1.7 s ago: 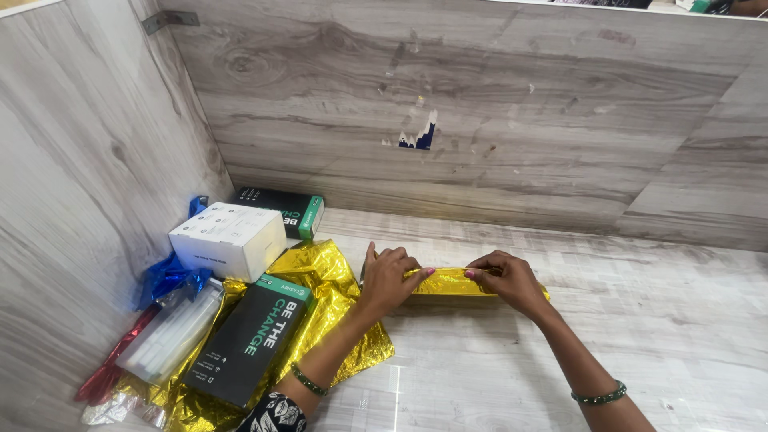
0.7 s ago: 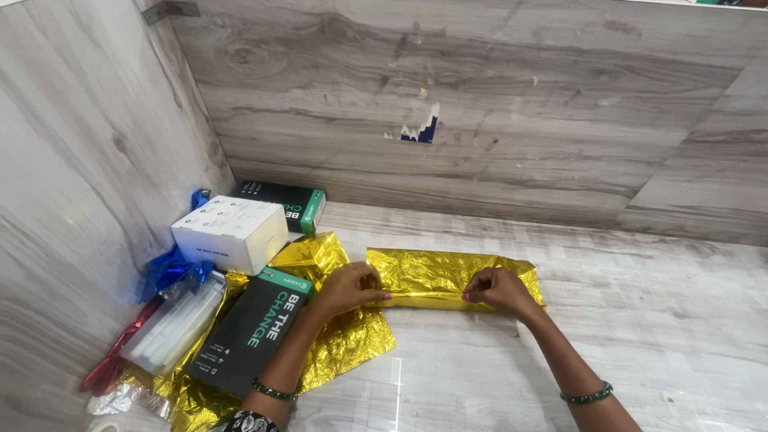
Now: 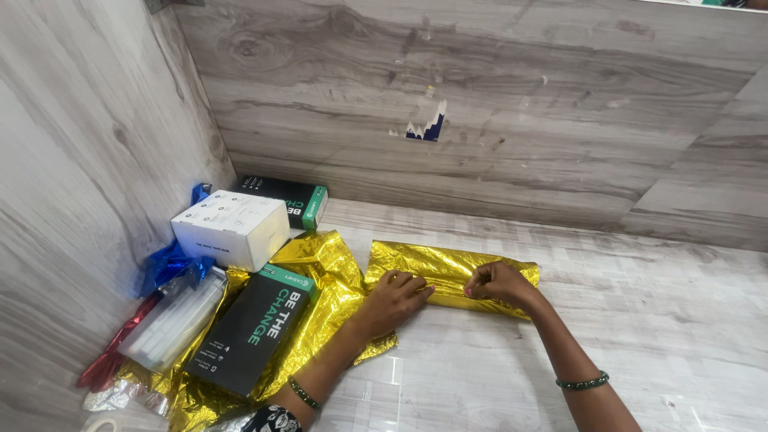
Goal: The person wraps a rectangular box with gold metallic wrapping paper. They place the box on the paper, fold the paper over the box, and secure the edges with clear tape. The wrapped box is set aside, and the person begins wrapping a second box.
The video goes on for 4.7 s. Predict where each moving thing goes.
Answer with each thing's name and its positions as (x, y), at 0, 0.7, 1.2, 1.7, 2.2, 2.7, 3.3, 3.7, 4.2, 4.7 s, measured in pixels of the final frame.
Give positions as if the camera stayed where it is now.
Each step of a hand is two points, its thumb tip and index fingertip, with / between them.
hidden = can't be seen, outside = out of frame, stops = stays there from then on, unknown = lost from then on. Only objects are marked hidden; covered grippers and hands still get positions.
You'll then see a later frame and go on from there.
piece of clear tape: (544, 82) (544, 82) (546, 82) (539, 100) (454, 282) (447, 282) (447, 271) (447, 270) (448, 266) hidden
right hand: (468, 295)/(472, 293) (479, 242)/(476, 237) (544, 81)/(558, 73) (538, 107)/(550, 89) (463, 301)/(449, 265) (447, 304)/(442, 267) (449, 283)/(447, 257) (446, 278)/(448, 264) (448, 260)/(459, 260) (460, 263)/(467, 262)

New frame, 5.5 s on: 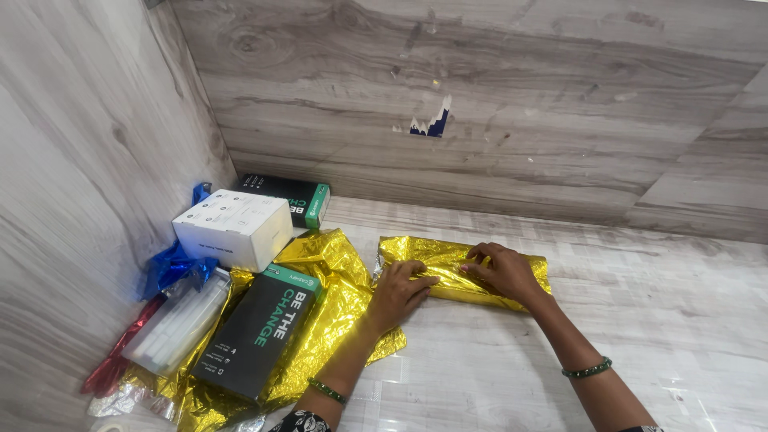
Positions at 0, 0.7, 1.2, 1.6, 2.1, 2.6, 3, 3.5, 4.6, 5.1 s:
piece of clear tape: hidden hidden hidden (469, 117) (491, 199) (496, 263) (490, 264) (481, 265) (480, 259) (480, 257)
left hand: (428, 294)/(435, 280) (429, 294)/(438, 277) (428, 290)/(439, 275) (426, 287)/(437, 273) (429, 288)/(436, 275) (448, 278)/(439, 271) (479, 276)/(466, 268) (474, 272)/(464, 267) (474, 273)/(463, 268) (474, 266)/(463, 267)
right hand: (461, 271)/(472, 261) (472, 298)/(451, 242) (478, 150)/(476, 135) (469, 121)/(471, 120) (491, 209)/(484, 190) (501, 279)/(492, 248) (493, 281)/(485, 251) (486, 283)/(478, 249) (484, 270)/(483, 249) (484, 257)/(485, 246)

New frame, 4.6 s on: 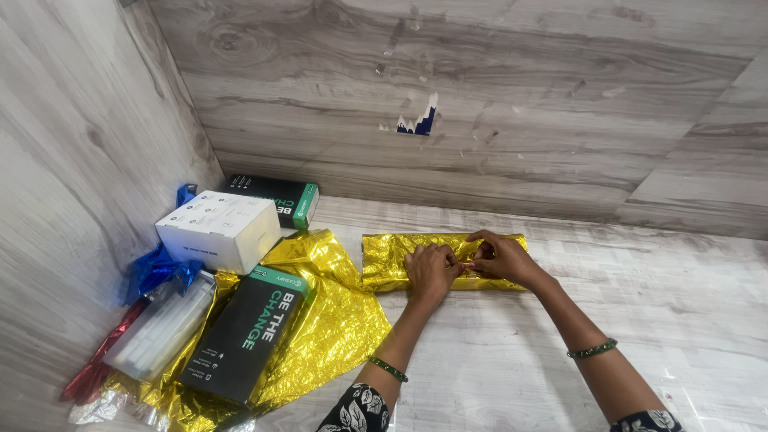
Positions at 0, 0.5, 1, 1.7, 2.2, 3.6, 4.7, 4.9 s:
box wrapped in gold foil paper: (445, 262) (446, 260) (450, 260) (443, 268) (432, 271) stops
left hand: (462, 270)/(451, 265) (462, 263)/(451, 264) (427, 282)/(424, 267) (422, 274)/(405, 259) (423, 279)/(405, 254) (401, 342)/(398, 285) (395, 310)/(382, 302) (396, 305)/(381, 292)
right hand: (472, 266)/(471, 245) (472, 254)/(473, 243) (454, 284)/(460, 248) (463, 250)/(465, 235) (453, 262)/(454, 260) (432, 339)/(443, 283) (417, 321)/(412, 302) (409, 326)/(405, 300)

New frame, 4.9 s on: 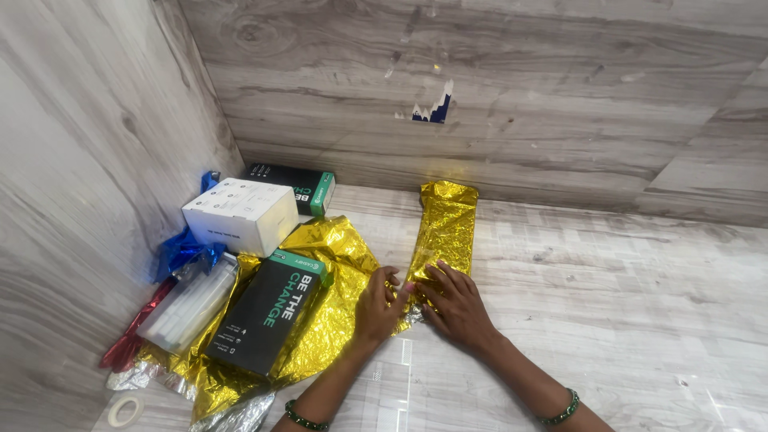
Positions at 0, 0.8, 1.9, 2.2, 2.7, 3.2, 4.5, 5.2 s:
left hand: (410, 286)/(395, 274) (408, 298)/(400, 278) (409, 297)/(399, 281) (412, 297)/(401, 281) (408, 288)/(402, 283) (409, 291)/(396, 269) (408, 306)/(409, 296) (409, 293)/(399, 272)
right hand: (422, 307)/(419, 282) (422, 308)/(419, 290) (421, 307)/(421, 287) (417, 310)/(417, 287) (429, 307)/(424, 299) (429, 315)/(416, 300) (425, 305)/(415, 280) (422, 312)/(413, 292)

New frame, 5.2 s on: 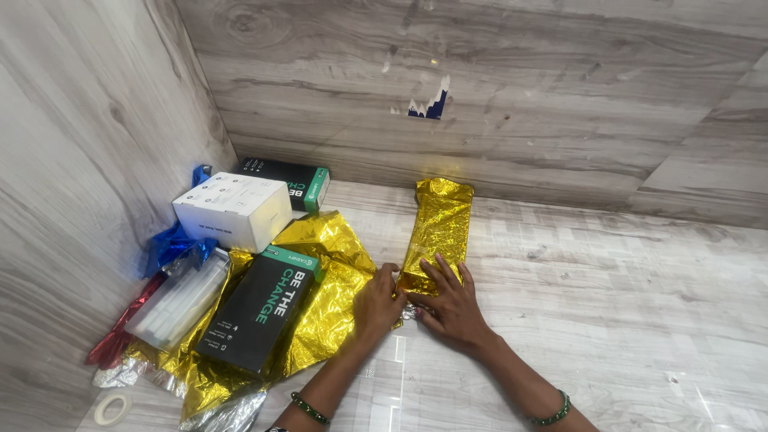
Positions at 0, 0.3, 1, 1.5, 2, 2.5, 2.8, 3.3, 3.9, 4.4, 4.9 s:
left hand: (405, 292)/(394, 271) (406, 295)/(396, 271) (409, 283)/(398, 284) (407, 293)/(396, 281) (412, 298)/(398, 284) (409, 286)/(401, 281) (410, 281)/(408, 262) (421, 284)/(432, 272) (439, 296)/(454, 290) (441, 291)/(457, 284) (431, 276)/(440, 267)
right hand: (417, 311)/(409, 291) (418, 304)/(410, 283) (422, 308)/(414, 290) (429, 304)/(420, 284) (421, 307)/(409, 282) (422, 306)/(414, 288) (440, 298)/(442, 281) (468, 281)/(488, 273) (472, 294)/(487, 278) (490, 291)/(487, 280) (472, 316)/(459, 293)

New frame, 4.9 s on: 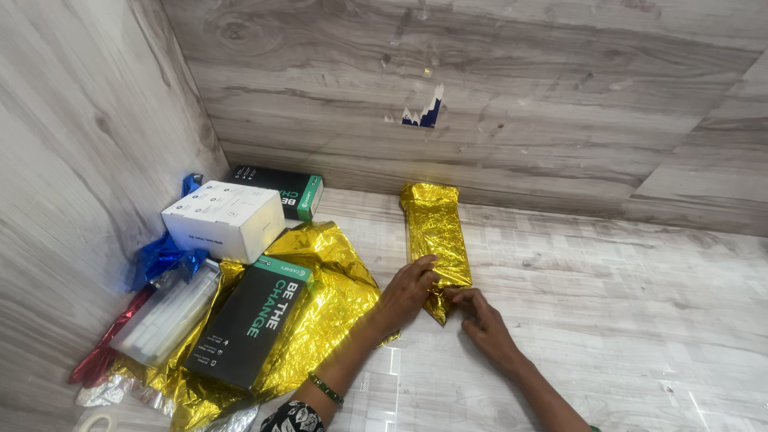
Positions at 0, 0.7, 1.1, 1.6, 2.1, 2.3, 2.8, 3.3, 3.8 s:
box wrapped in gold foil paper: (436, 246) (436, 241) (432, 239) (430, 238) (432, 236) (433, 235) stops
right hand: (466, 326)/(452, 303) (441, 316)/(435, 304) (446, 292)/(437, 284) (450, 290)/(450, 276) (447, 277)/(452, 273) (449, 271)/(452, 270) (453, 286)/(447, 277) (456, 282)/(447, 276) (461, 258)/(452, 256)

